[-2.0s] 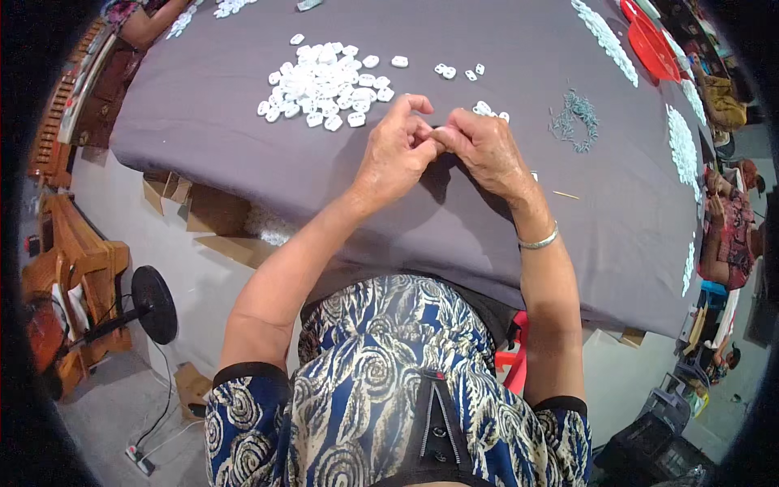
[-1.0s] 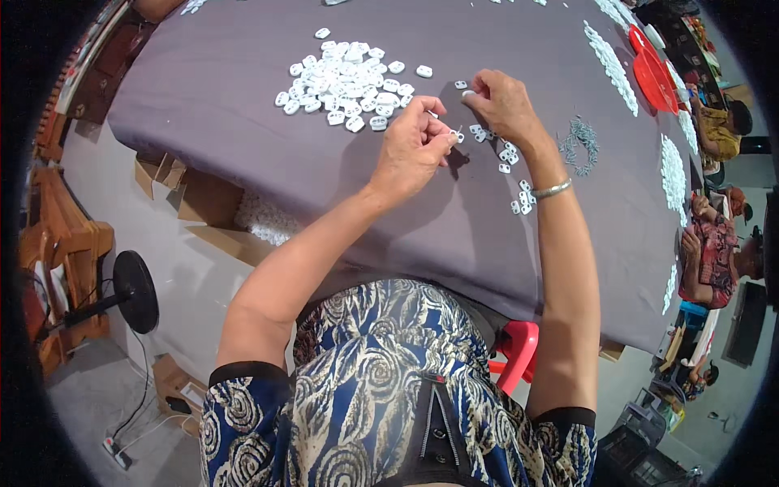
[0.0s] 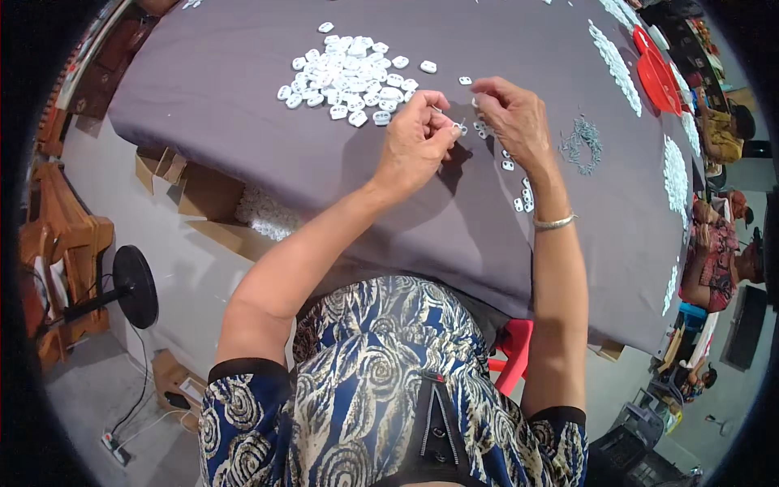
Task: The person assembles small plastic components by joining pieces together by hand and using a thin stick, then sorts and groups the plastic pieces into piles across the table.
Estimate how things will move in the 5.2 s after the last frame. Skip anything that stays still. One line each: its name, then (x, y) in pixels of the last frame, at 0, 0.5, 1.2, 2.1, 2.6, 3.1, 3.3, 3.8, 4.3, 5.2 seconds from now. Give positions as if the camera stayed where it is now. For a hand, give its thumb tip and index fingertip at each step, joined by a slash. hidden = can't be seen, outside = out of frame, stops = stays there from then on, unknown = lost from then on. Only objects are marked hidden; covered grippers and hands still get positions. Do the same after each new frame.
small white two-hole plastic insert: (461, 128) (462, 125) (470, 143) (468, 145) (470, 146) (468, 141) (470, 143) (466, 143) (461, 148) (437, 149)
white oval plastic cord-lock shell: (475, 101) (477, 146) (478, 124) (468, 134) (470, 132) (470, 130) (473, 134) (470, 138) (466, 144) (440, 146)
left hand: (457, 129)/(449, 108) (459, 126)/(449, 107) (463, 143)/(461, 115) (461, 142)/(460, 115) (461, 138)/(457, 112) (461, 135)/(456, 111) (459, 135)/(458, 114) (457, 136)/(462, 121) (452, 135)/(461, 123) (427, 108)/(468, 131)
right hand: (485, 99)/(480, 96) (486, 146)/(486, 141) (485, 123)/(477, 122) (475, 132)/(473, 133) (488, 124)/(472, 125) (469, 146)/(477, 121) (461, 150)/(471, 126) (456, 151)/(473, 138) (452, 150)/(471, 147) (427, 157)/(439, 153)

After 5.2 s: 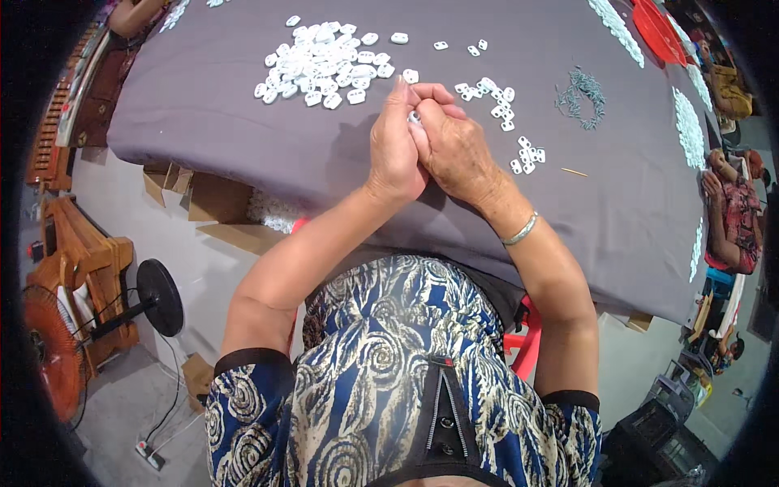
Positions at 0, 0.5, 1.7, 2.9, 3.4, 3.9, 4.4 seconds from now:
small white two-hole plastic insert: (415, 119) (411, 111) (374, 66) hidden hidden hidden hidden
white oval plastic cord-lock shell: (415, 116) (411, 109) (377, 63) hidden hidden hidden hidden
small white two-hole plastic insert: (441, 45) (441, 45) (441, 45) (449, 99) (445, 93) (445, 97) (435, 101)
left hand: (393, 78)/(445, 96) (391, 74)/(433, 91) (383, 65)/(374, 55) (439, 93)/(448, 86) (434, 90)/(439, 83) (438, 97)/(439, 88) (429, 99)/(435, 91)
right hand: (407, 129)/(421, 124) (406, 123)/(418, 117) (478, 60)/(475, 55) (457, 102)/(455, 98) (462, 99)/(460, 96) (451, 101)/(451, 103) (443, 104)/(441, 106)

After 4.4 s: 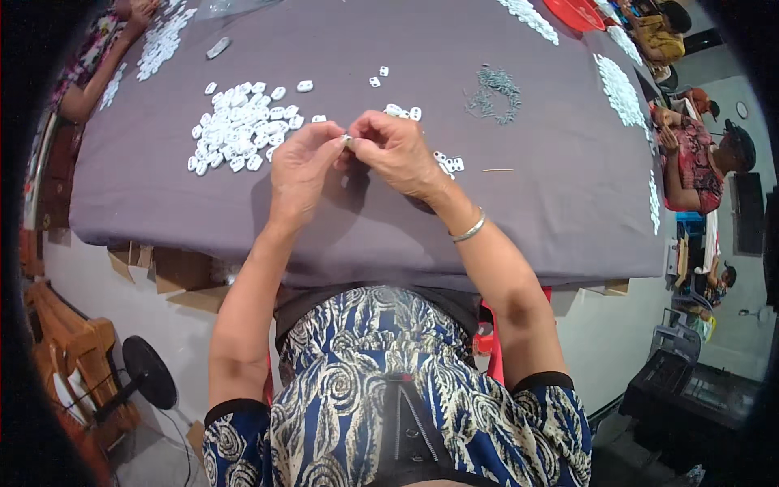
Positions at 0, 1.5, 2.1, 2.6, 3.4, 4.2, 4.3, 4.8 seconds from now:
tiny metal spring: hidden (451, 95) (438, 91) (384, 108) (360, 128) (357, 133) (357, 134) (351, 131)
left hand: (340, 141)/(344, 131) (348, 138)/(351, 132) (349, 139)/(352, 133) (357, 139)/(359, 131) (359, 141)/(352, 122) (356, 142)/(344, 122) (354, 142)/(342, 122) (351, 136)/(334, 121)
right hand: (353, 142)/(353, 143) (460, 90)/(463, 90) (441, 90)/(450, 87) (388, 107)/(389, 105) (365, 123)/(363, 126) (360, 128)/(360, 127) stops

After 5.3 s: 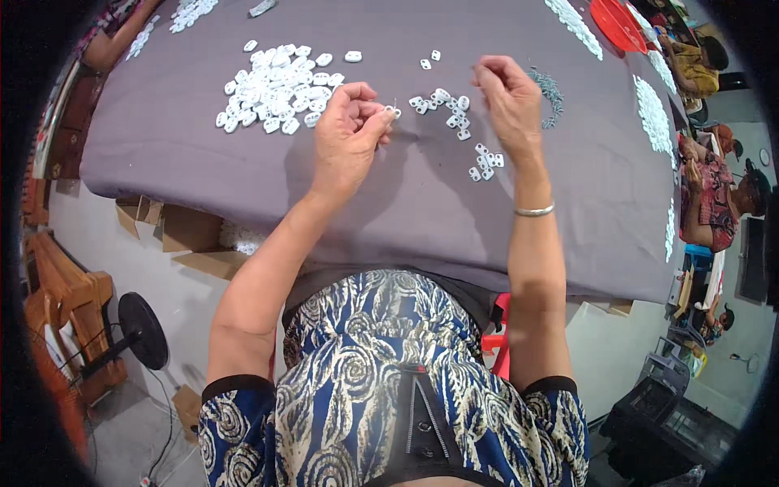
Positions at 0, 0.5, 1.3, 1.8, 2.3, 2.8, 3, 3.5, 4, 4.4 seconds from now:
small white two-hole plastic insert: (393, 112) (393, 111) (397, 113) (403, 118) (406, 125) (407, 124) (407, 124) (406, 123) (403, 123) (400, 120)
white oval plastic cord-lock shell: (464, 102) (464, 100) (461, 95) (420, 93) (411, 100) (412, 105) (411, 104) (412, 103) (403, 111) (401, 109)
tiny metal spring: (394, 103) (394, 103) (399, 104) (404, 109) (407, 115) (409, 115) (409, 115) (408, 113) hidden hidden
left hand: (391, 112)/(379, 94) (390, 112)/(379, 95) (394, 113)/(383, 95) (400, 118)/(389, 99) (401, 125)/(395, 103) (403, 124)/(397, 102) (401, 124)/(396, 102) (402, 122)/(395, 102) (397, 120)/(389, 97) (393, 119)/(387, 98)
right hand: (476, 75)/(472, 69) (467, 100)/(474, 95) (468, 94)/(469, 88) (422, 93)/(425, 95) (416, 99)/(415, 100) (418, 102)/(414, 103) (416, 102)/(413, 103) (416, 99)/(415, 101) (408, 109)/(409, 110) (407, 111)/(408, 112)

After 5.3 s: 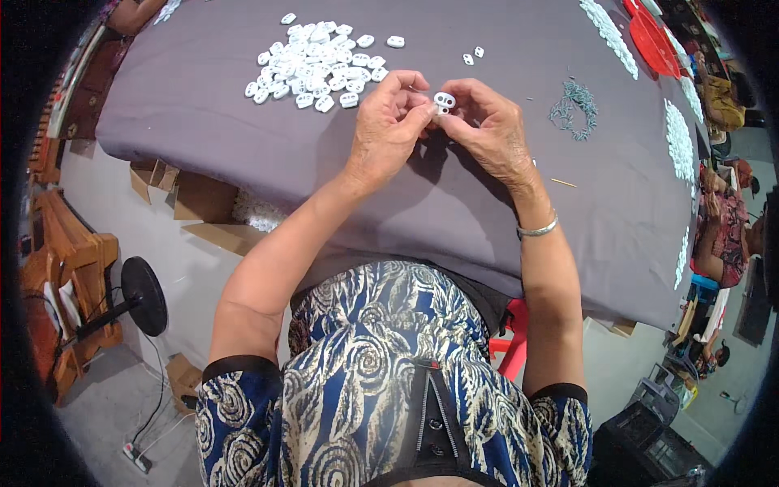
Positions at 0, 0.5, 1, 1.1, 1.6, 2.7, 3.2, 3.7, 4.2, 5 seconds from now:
small white two-hole plastic insert: (441, 110) (444, 113) (440, 116) (439, 116) (437, 122) (432, 128) (428, 126) (431, 128) (436, 128) (437, 120)
white oval plastic cord-lock shell: (444, 100) (446, 102) (445, 108) (445, 110) (441, 115) (434, 119) (430, 119) (432, 121) (436, 121) (441, 112)
left hand: (432, 105)/(427, 86) (433, 107)/(428, 87) (427, 102)/(430, 93) (427, 101)/(432, 93) (427, 106)/(434, 94) (424, 119)/(428, 103) (418, 125)/(427, 105) (420, 123)/(422, 98) (425, 121)/(422, 94) (424, 116)/(422, 92)
right hand: (441, 115)/(446, 94) (433, 122)/(442, 94) (432, 124)/(439, 103) (432, 126)/(439, 104) (427, 134)/(438, 106) (421, 134)/(442, 122) (421, 135)/(441, 125) (419, 136)/(443, 126) (417, 138)/(441, 126) (421, 130)/(448, 117)

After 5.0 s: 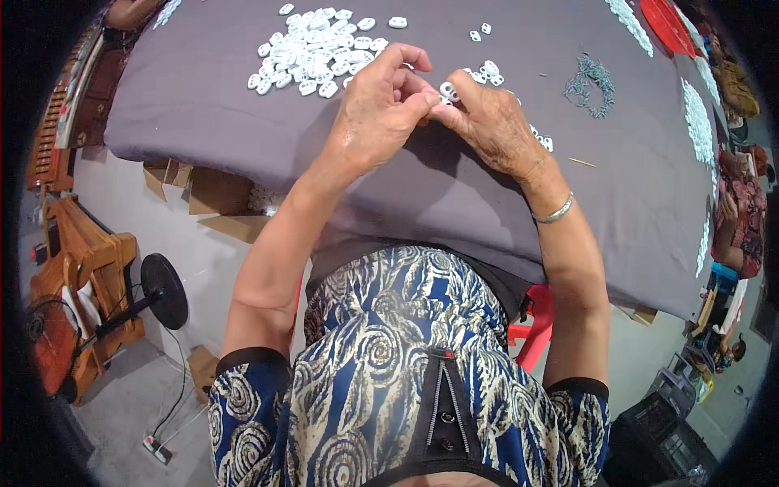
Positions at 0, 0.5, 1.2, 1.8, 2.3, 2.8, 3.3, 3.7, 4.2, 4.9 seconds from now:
small white two-hole plastic insert: (446, 100) (445, 100) (445, 107) (451, 109) (453, 111) (450, 115) (447, 115) (449, 121) (448, 125) (441, 118)
white oval plastic cord-lock shell: (449, 91) (448, 91) (448, 96) (452, 97) (455, 100) (452, 103) (449, 105) (450, 110) (451, 112) (435, 86)
left hand: (432, 97)/(428, 72) (436, 97)/(434, 69) (436, 96)/(430, 70) (440, 99)/(432, 77) (441, 100)/(436, 86) (445, 100)/(441, 84) (441, 95)/(439, 82) (440, 103)/(439, 86) (439, 108)/(437, 93) (423, 84)/(420, 74)
right hand: (430, 111)/(457, 96) (432, 109)/(457, 100) (458, 99)/(458, 102) (458, 101)/(463, 105) (452, 119)/(462, 105) (453, 123)/(451, 104) (447, 123)/(447, 104) (443, 130)/(450, 119) (440, 137)/(456, 122) (438, 120)/(457, 134)

